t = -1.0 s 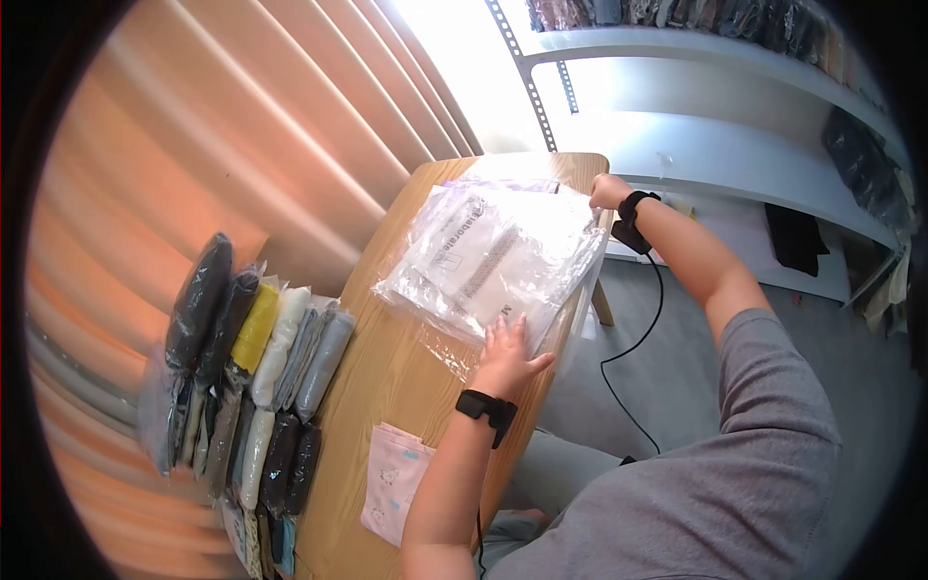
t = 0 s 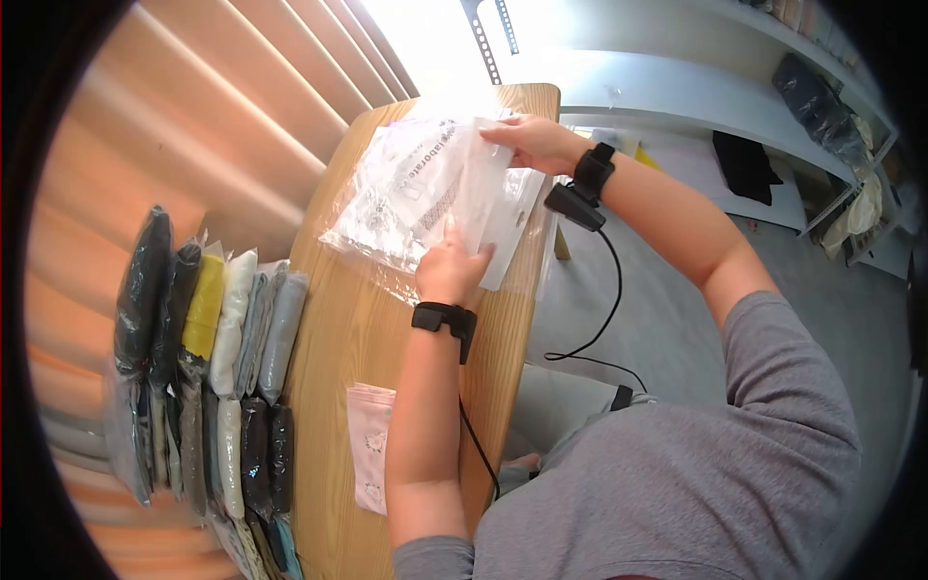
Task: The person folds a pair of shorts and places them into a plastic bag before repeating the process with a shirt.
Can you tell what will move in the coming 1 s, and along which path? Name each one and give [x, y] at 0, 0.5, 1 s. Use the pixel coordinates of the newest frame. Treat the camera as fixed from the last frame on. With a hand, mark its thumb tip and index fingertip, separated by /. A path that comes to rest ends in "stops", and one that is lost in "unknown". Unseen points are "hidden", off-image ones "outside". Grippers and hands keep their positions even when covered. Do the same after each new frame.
left hand: [472, 236]/[453, 233] [450, 230]/[448, 247] [461, 232]/[453, 248]
right hand: [483, 127]/[477, 139] [515, 179]/[523, 179] [493, 180]/[486, 170]

